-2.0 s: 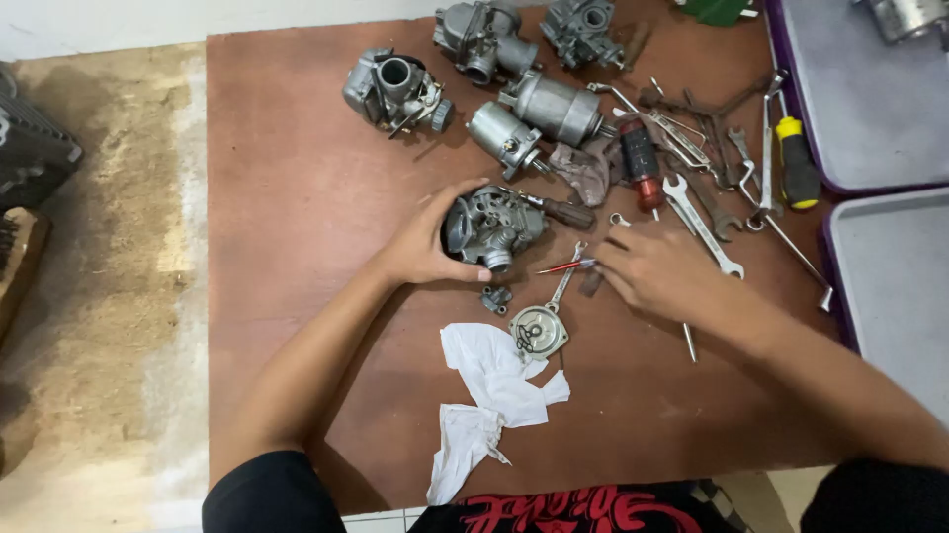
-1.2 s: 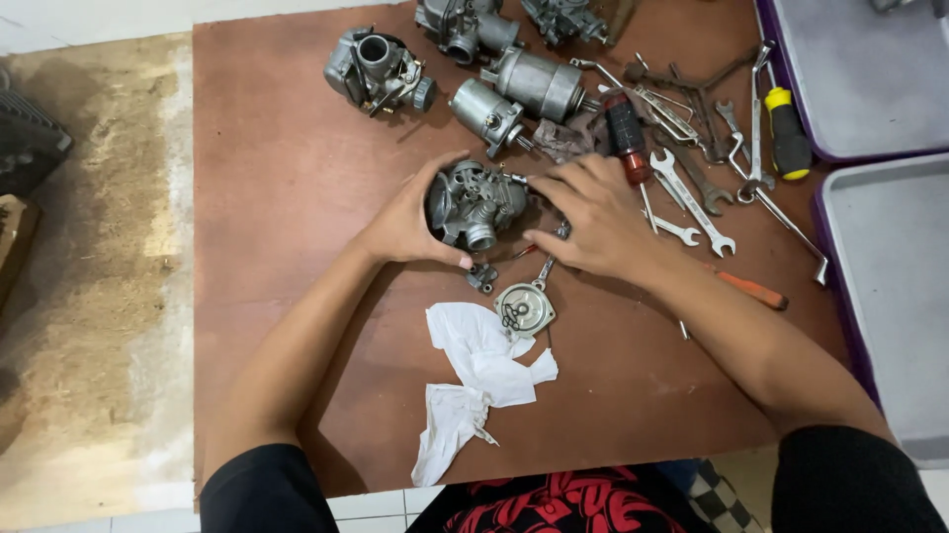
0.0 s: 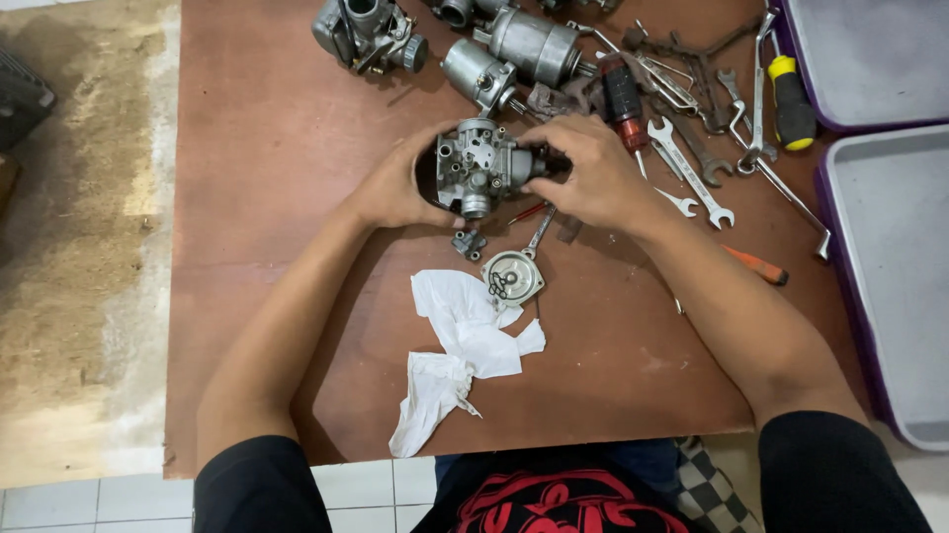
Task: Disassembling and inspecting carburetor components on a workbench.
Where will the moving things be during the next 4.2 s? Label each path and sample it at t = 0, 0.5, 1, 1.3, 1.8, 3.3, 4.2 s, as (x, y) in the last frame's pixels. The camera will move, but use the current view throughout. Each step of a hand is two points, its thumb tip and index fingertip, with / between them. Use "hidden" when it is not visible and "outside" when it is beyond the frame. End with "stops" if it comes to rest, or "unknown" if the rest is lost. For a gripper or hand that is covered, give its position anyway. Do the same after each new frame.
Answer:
small grey metal carburetor cover: (469, 243) (469, 243) (469, 243) (469, 243) (469, 243) hidden (524, 257)
left hand: (458, 228)/(461, 123) (456, 223)/(458, 128) (465, 224)/(455, 127) (464, 220)/(451, 131) (462, 215)/(451, 132) (422, 171)/(414, 89) (535, 306)/(543, 231)
right hand: (525, 190)/(522, 140) (534, 192)/(525, 144) (530, 181)/(521, 136) (532, 176)/(519, 133) (503, 210)/(505, 187) (542, 173)/(530, 163) (550, 241)/(540, 222)

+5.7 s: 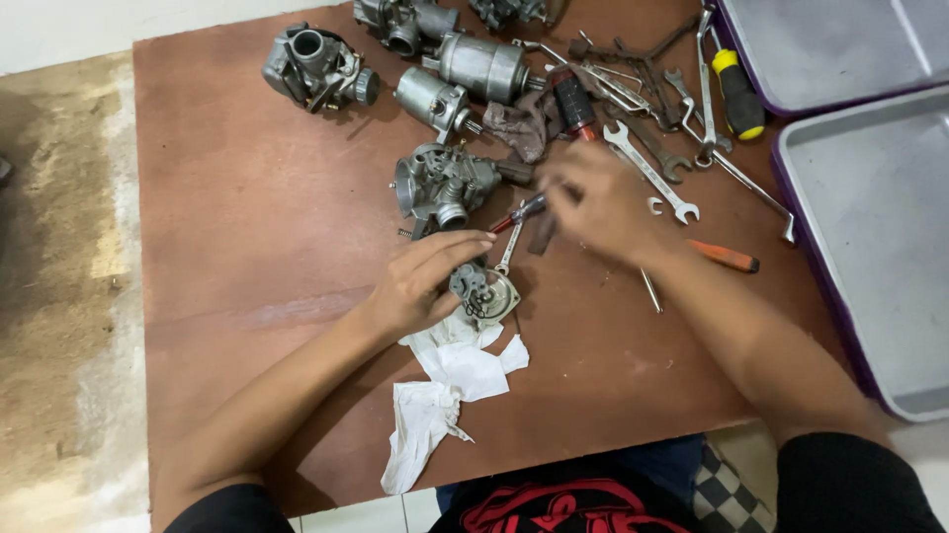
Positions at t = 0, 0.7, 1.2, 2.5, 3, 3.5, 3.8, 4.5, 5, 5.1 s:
small grey metal carburetor cover: (469, 280) (471, 281) (472, 284) (565, 262) (578, 265) (567, 282) (564, 288) (566, 289) (573, 280) (572, 279)
dark strip of sandpaper: hidden hidden (582, 128) (618, 263) hidden hidden hidden (609, 293) (598, 297) (599, 293)
left hand: (484, 276)/(489, 244) (475, 282)/(488, 250) (472, 288)/(492, 256) (563, 256)/(568, 226) (576, 315)/(564, 226) (564, 315)/(552, 269) (567, 320)/(555, 275) (559, 307)/(553, 270) (564, 319)/(550, 276) (562, 317)/(549, 279)
right hand: (548, 175)/(540, 180) (570, 116)/(572, 119) (596, 141)/(586, 109) (567, 286)/(579, 247) (591, 272)/(592, 262) (585, 294)/(580, 278) (577, 303)/(576, 282) (600, 286)/(592, 278) (589, 293)/(586, 267) (591, 288)/(584, 267)

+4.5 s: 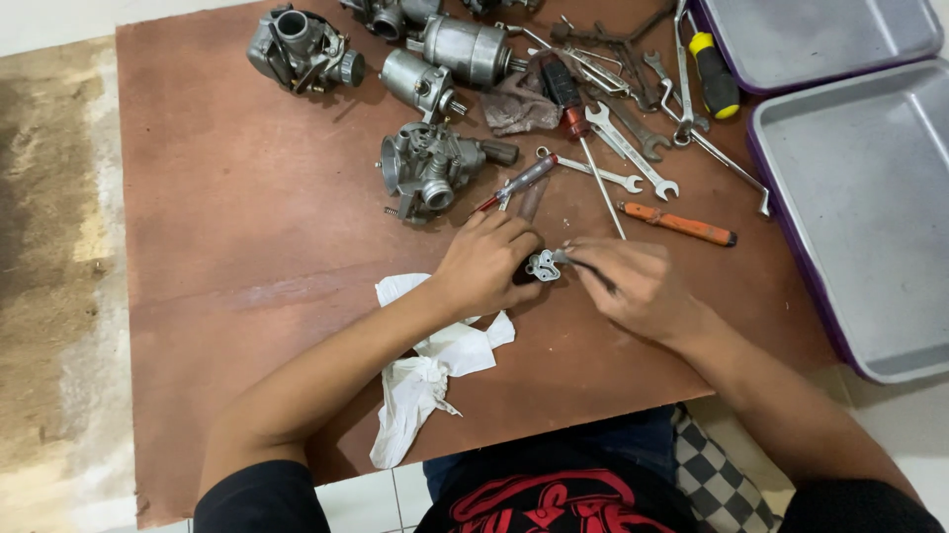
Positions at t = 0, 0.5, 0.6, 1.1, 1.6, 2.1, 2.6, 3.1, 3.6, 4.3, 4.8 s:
small grey metal carburetor cover: (544, 266) (550, 258) (549, 257) (545, 263) (539, 227) (543, 142) (542, 140) (530, 170) (524, 201) (526, 198) (527, 185)
dark strip of sandpaper: (584, 268) (575, 273) (575, 269) (576, 273) (583, 218) hidden hidden hidden hidden (577, 165) (585, 174)
left hand: (538, 286)/(531, 249) (543, 297)/(528, 255) (541, 295)/(527, 258) (537, 282)/(524, 260) (541, 248)/(525, 226) (552, 167)/(525, 118) (539, 171)/(531, 124) (529, 176)/(540, 153) (514, 196)/(532, 187) (526, 197)/(536, 178) (530, 196)/(532, 169)
right hand: (575, 262)/(568, 254) (566, 270)/(562, 244) (568, 265)/(560, 244) (561, 267)/(555, 257) (568, 229)/(554, 227) (570, 168)/(564, 141) (552, 166)/(541, 121) (567, 176)/(552, 137) (556, 192)/(550, 148) (551, 206)/(547, 151) (561, 202)/(556, 157)

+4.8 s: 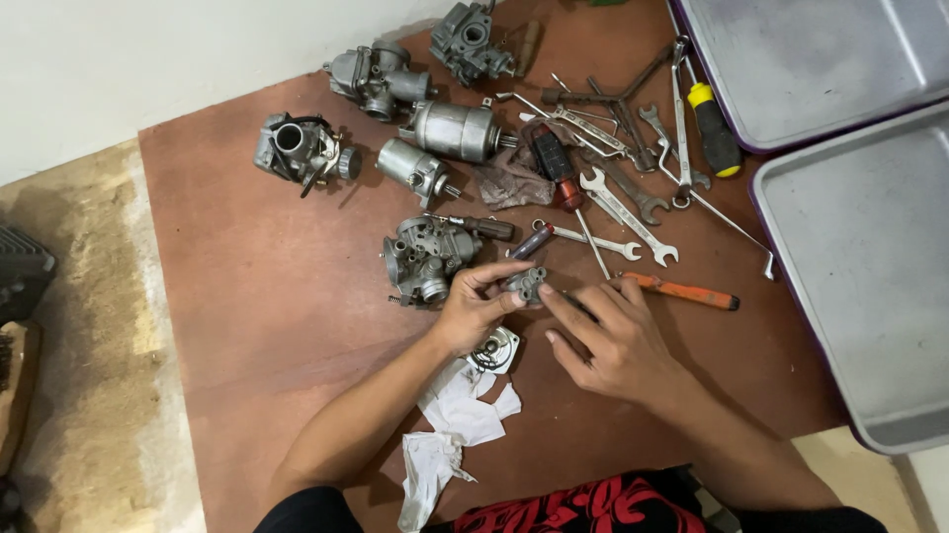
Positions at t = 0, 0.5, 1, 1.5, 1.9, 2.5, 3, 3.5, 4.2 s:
small grey metal carburetor cover: (525, 284) (526, 286) (529, 293) (536, 299) (539, 310) (534, 301) (539, 309) (537, 313) (546, 317)
dark strip of sandpaper: (572, 302) (566, 300) (575, 310) (578, 319) (563, 308) (572, 318) (580, 326) (569, 324) (575, 315)
left hand: (528, 298)/(530, 264) (533, 304)/(531, 269) (538, 308)/(534, 271) (549, 318)/(546, 280) (555, 328)/(548, 291) (542, 317)/(541, 280) (539, 318)/(543, 285) (535, 323)/(545, 295) (548, 327)/(552, 298)
right hand: (551, 328)/(542, 291) (537, 335)/(530, 285) (549, 338)/(536, 295) (557, 348)/(535, 314) (543, 357)/(542, 300) (552, 370)/(550, 309) (561, 376)/(533, 331) (551, 379)/(525, 332) (553, 365)/(544, 301)

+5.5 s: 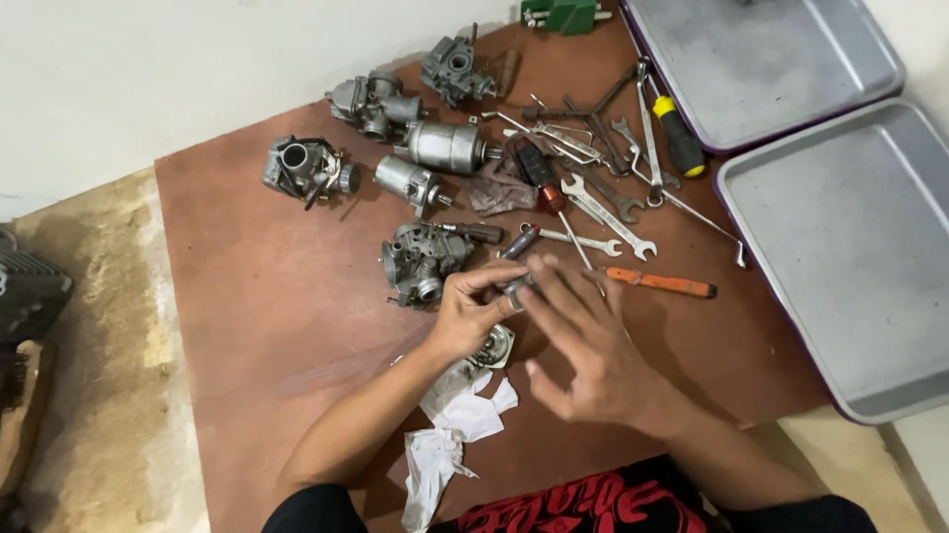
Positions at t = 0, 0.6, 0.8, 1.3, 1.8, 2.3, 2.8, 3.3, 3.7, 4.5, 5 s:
dark strip of sandpaper: hidden hidden hidden hidden (562, 319) (565, 297) (569, 275) (553, 273) (551, 283) stops
right hand: (528, 361)/(517, 289) (523, 362)/(514, 295) (522, 359)/(513, 290) (533, 356)/(523, 292) (565, 297)/(563, 290) (564, 295)/(555, 297) (560, 293)/(551, 297) (564, 304)/(550, 304) (564, 291)/(551, 295) stops

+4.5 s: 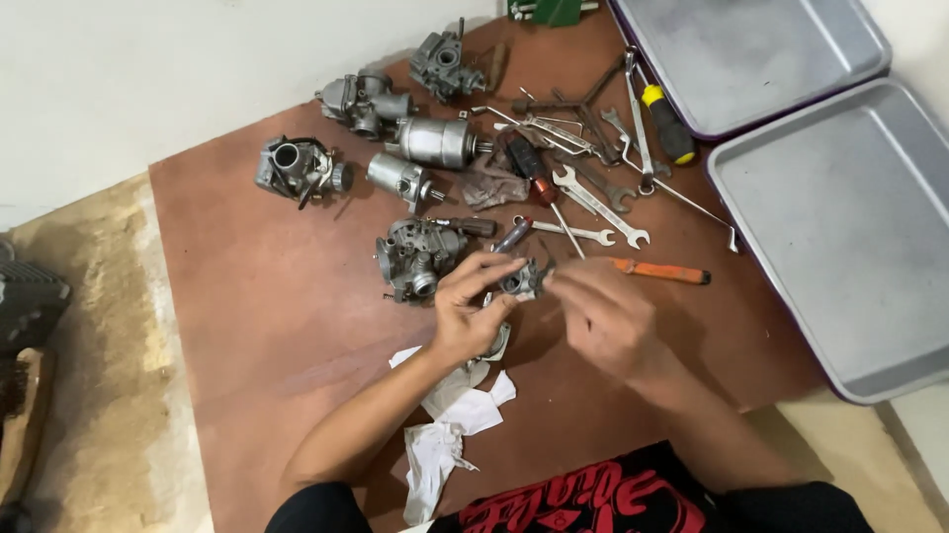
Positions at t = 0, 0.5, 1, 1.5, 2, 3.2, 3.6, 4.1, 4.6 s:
right hand: (557, 275)/(545, 282) (553, 279)/(538, 284) (544, 288)/(532, 297) (548, 294)/(527, 289) (550, 272)/(540, 278) (555, 278)/(542, 283) (557, 272)/(546, 278) (556, 283)/(539, 286) (546, 280)/(534, 288)

